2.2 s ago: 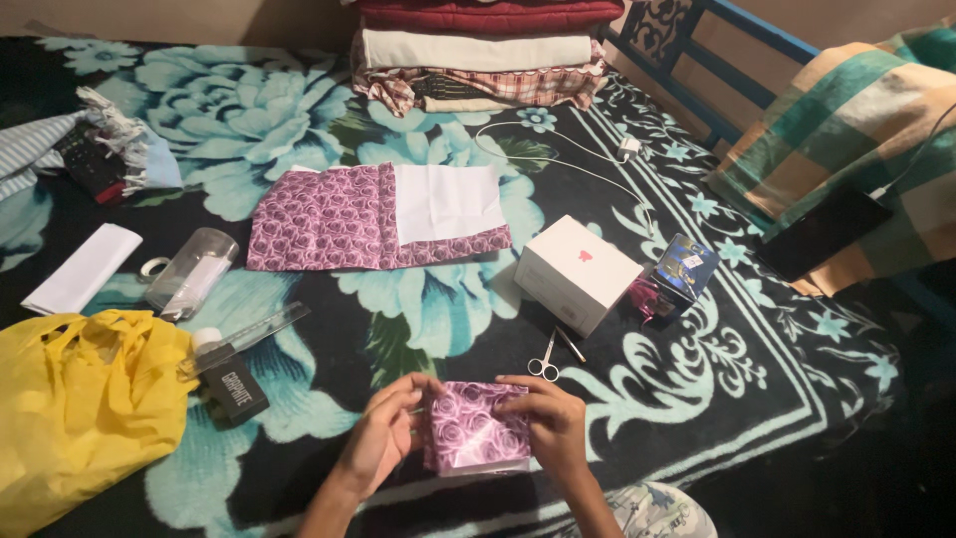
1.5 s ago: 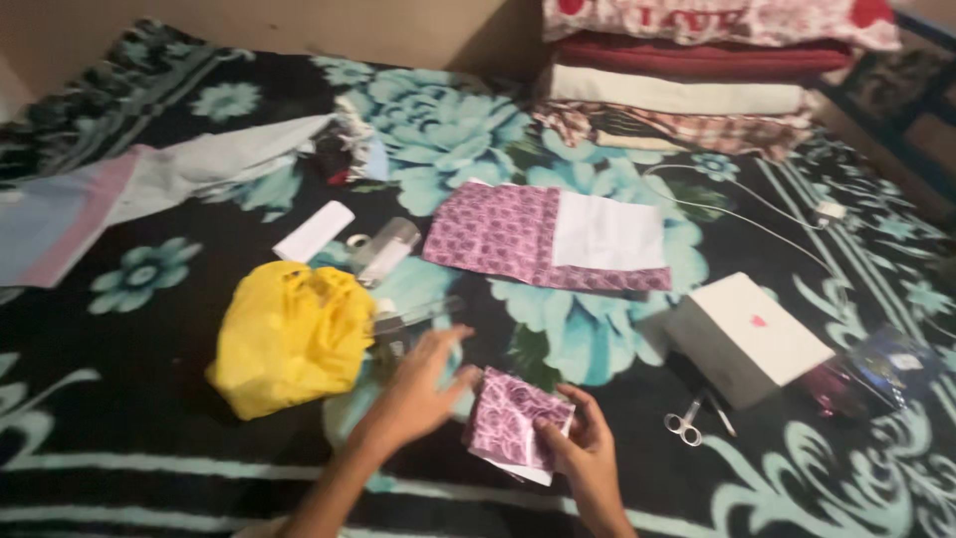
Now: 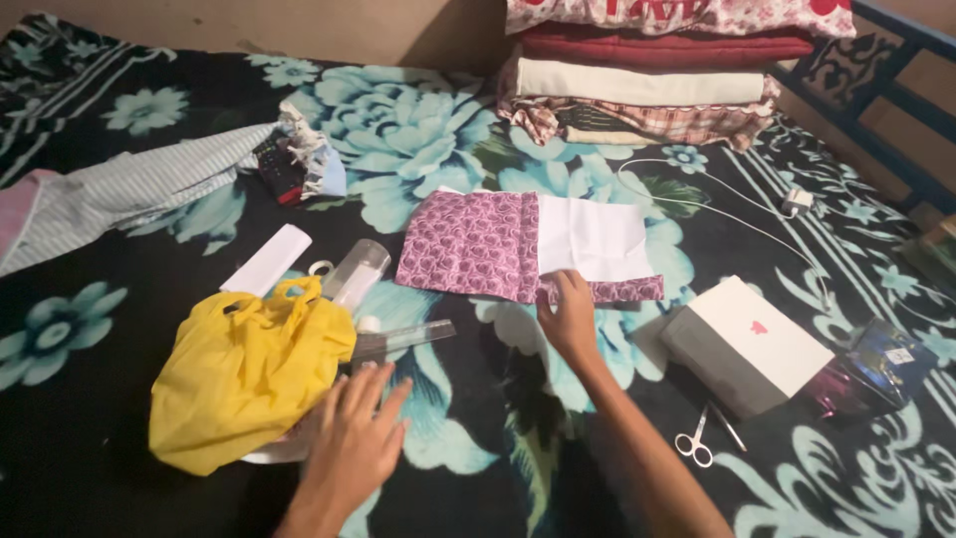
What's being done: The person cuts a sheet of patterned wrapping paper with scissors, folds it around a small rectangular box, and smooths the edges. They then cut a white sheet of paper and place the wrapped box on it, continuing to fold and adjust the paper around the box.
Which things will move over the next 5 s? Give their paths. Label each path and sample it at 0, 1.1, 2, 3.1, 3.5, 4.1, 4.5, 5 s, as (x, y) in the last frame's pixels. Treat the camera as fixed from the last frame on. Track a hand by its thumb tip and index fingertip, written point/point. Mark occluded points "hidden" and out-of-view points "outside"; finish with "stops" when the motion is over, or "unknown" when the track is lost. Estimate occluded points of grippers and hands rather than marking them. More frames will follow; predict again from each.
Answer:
large purple wrapping sheet with white back: (527, 248) (567, 315) (557, 357) (565, 355) (558, 330) (550, 321) (558, 338) (557, 325)
white box with red logo: (744, 345) (744, 345) (744, 345) (770, 343) (602, 403) (600, 393) (770, 319) (771, 331)
small dark blue box: (884, 363) (884, 363) (884, 363) (884, 363) (884, 363) (884, 363) (884, 363) (916, 336)
left hand: (405, 425)/(406, 382) (411, 359)/(396, 333) (548, 480)/(509, 404) (563, 485)/(518, 394) (509, 463)/(477, 399) (510, 469)/(484, 410) (506, 464)/(481, 405) (504, 457)/(481, 400)
right hand: (544, 293)/(547, 277) (609, 380)/(605, 375) (547, 433)/(550, 373) (753, 427)/(816, 376) (592, 485)/(656, 418) (597, 481)/(663, 411) (738, 362)/(822, 330) (867, 333)/(909, 324)

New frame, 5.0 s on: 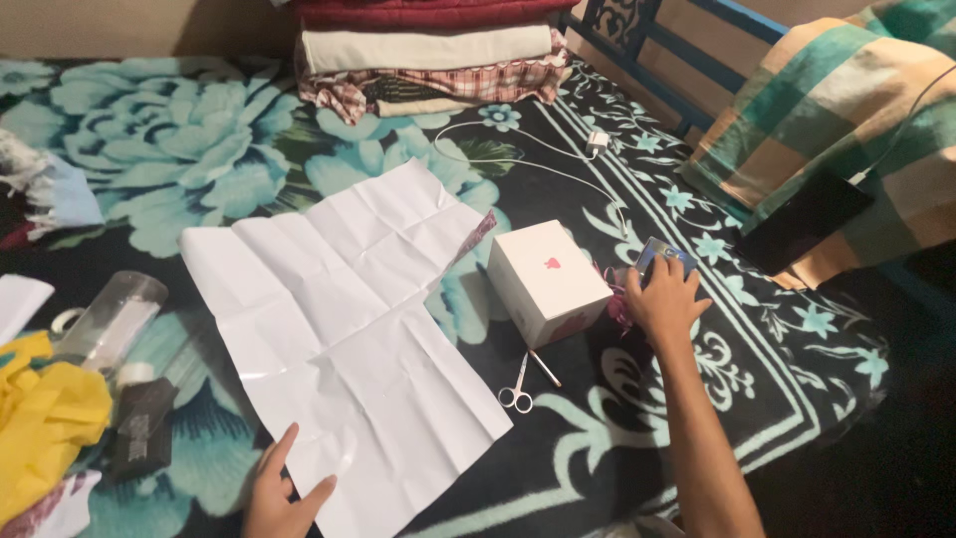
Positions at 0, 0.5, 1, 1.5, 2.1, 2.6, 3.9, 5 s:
large purple wrapping sheet with white back: (347, 332) (338, 340) (336, 354) (339, 345) (363, 321) (382, 321) (375, 325) (346, 342)
small dark blue box: (663, 266) (673, 268) (697, 285) (377, 403) (381, 405) (397, 399) (388, 408) (359, 413)
left hand: (330, 480)/(297, 427) (322, 482)/(297, 434) (323, 486)/(281, 429) (339, 487)/(294, 428) (368, 455)/(327, 381) (385, 427)/(351, 352) (371, 414)/(333, 357) (308, 489)/(258, 413)
right hand: (629, 272)/(660, 257) (658, 267)/(679, 254) (698, 306)/(734, 269) (363, 451)/(368, 390) (379, 479)/(377, 409) (393, 477)/(388, 407) (388, 477)/(417, 403) (416, 455)/(381, 400)

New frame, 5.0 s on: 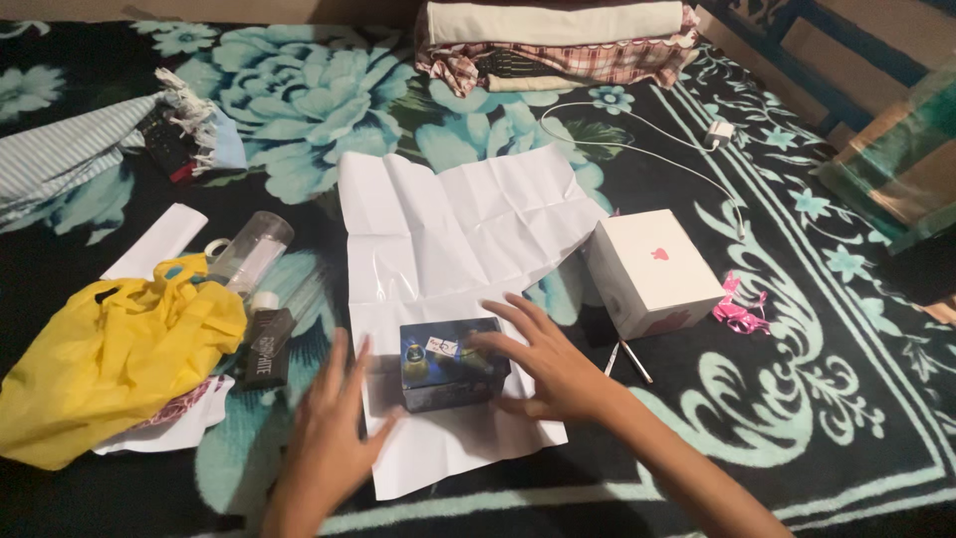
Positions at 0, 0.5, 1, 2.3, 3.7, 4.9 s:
large purple wrapping sheet with white back: (448, 291) (452, 286) (452, 280) (451, 263) (498, 255) (487, 248)
left hand: (399, 422)/(364, 345) (409, 449)/(406, 438) (399, 411)/(386, 412) (444, 389)/(460, 362) (439, 393)/(452, 366) (443, 386)/(456, 359)
right hand: (501, 410)/(476, 351) (542, 439)/(524, 419) (535, 385)/(530, 381) (547, 343)/(556, 332) (506, 380)/(495, 326) (515, 358)/(504, 341)

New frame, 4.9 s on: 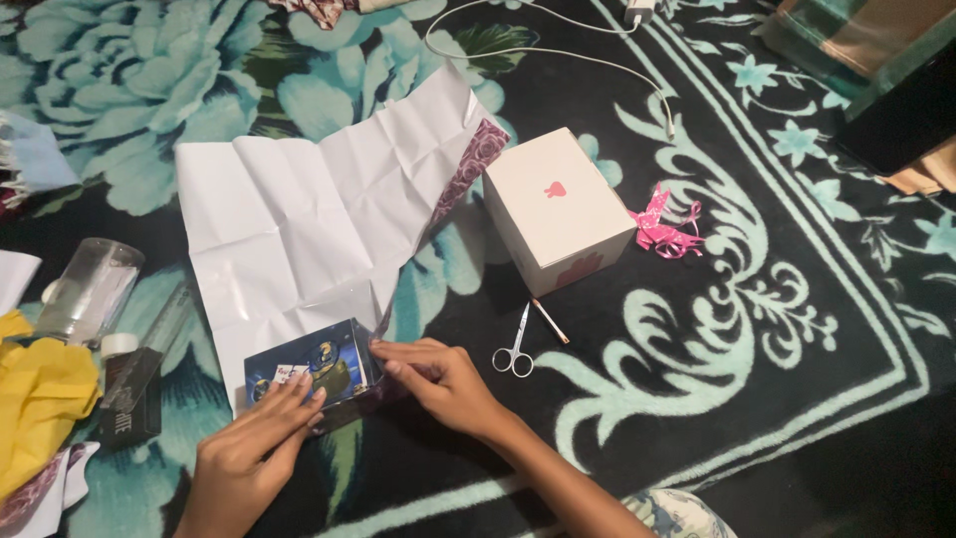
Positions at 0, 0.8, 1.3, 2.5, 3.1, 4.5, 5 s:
large purple wrapping sheet with white back: (314, 247) (314, 243) (315, 245) (307, 256) (317, 258) (480, 401) (429, 413)
left hand: (308, 421)/(313, 387) (308, 417)/(315, 384) (308, 416)/(316, 386) (308, 422)/(312, 392) (239, 256)/(174, 251) (279, 517)/(266, 504) (248, 527)/(252, 492)
right hand: (390, 368)/(377, 348) (382, 361)/(376, 347) (409, 341)/(432, 319) (366, 410)/(345, 371) (378, 402)/(352, 366) (388, 397)/(373, 363) (381, 385)/(367, 358)

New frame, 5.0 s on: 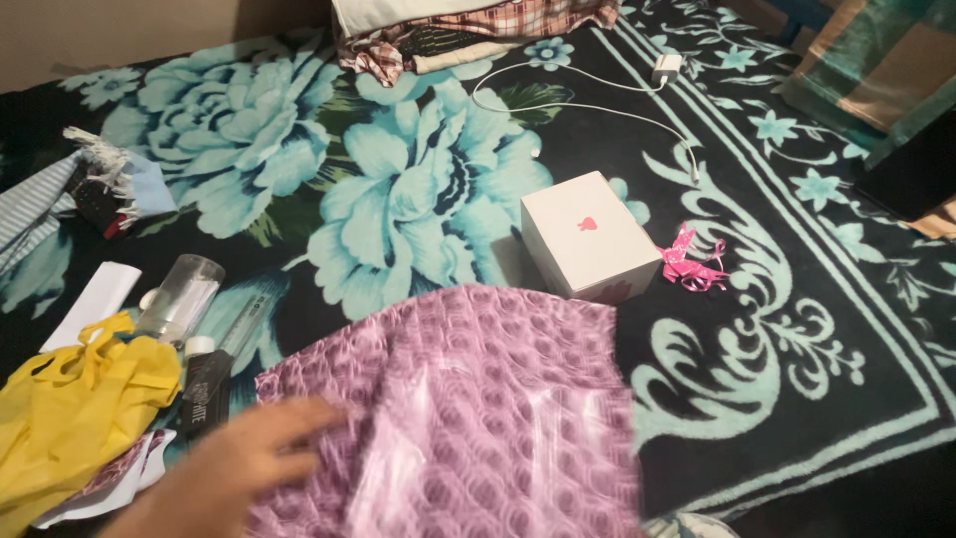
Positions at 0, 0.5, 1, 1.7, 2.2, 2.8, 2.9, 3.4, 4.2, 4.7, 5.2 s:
large purple wrapping sheet with white back: (463, 418) (368, 253) (362, 270) (378, 265) (380, 302) (386, 314) (381, 316) (385, 317) (382, 314) (420, 324) (455, 390)
left hand: (302, 505)/(307, 474) (296, 291)/(202, 226) (381, 409)/(395, 340) (373, 313)/(385, 309) (365, 358)/(380, 353) (364, 375)/(377, 368) (361, 373)/(377, 365) (364, 366)/(376, 359) (363, 361)/(372, 360) (350, 359)/(348, 344) (308, 461)/(307, 449)
right hand: (421, 391)/(411, 365) (406, 397)/(397, 369) (408, 393)/(394, 366) (394, 297)/(407, 297) (391, 345)/(407, 347) (382, 358)/(392, 338) (377, 380)/(381, 332) (388, 428)/(398, 384) (370, 406)/(386, 362) (358, 391)/(381, 389) (344, 425)/(367, 434)

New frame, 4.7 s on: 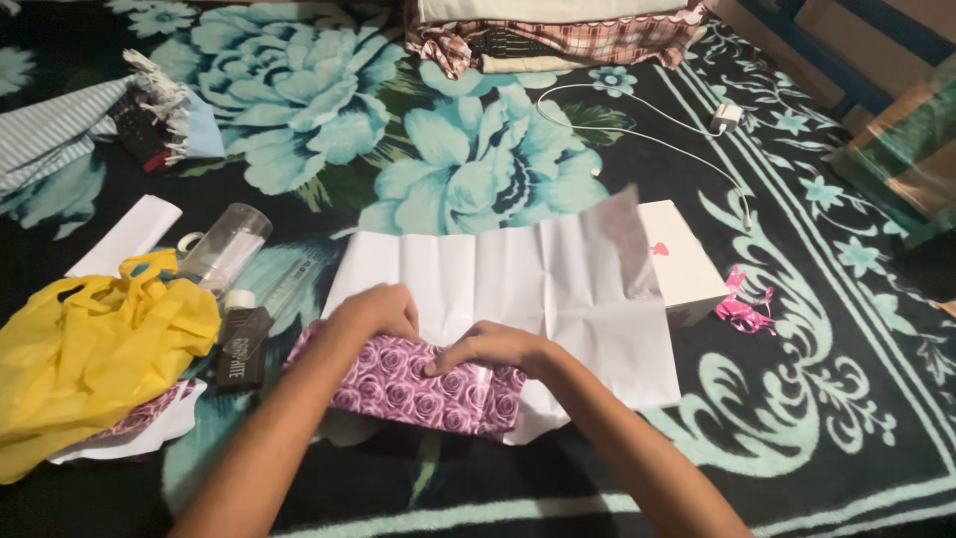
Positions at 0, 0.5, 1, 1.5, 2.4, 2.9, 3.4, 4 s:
large purple wrapping sheet with white back: (485, 317) (518, 387) (496, 416) (511, 418) (503, 427) (503, 406) (453, 410) (454, 423)
left hand: (404, 340)/(403, 324) (367, 433)/(357, 420) (372, 361)/(377, 354) (442, 371)/(359, 285) (454, 361)/(366, 287) (446, 370)/(392, 283) (427, 367)/(400, 275) (429, 345)/(409, 278)
right hand: (435, 372)/(442, 374) (418, 403)/(427, 416) (405, 381)/(416, 400) (414, 387)/(424, 391) (460, 369)/(450, 340) (440, 307)/(422, 323) (470, 338)/(463, 314) (459, 373)/(470, 329)

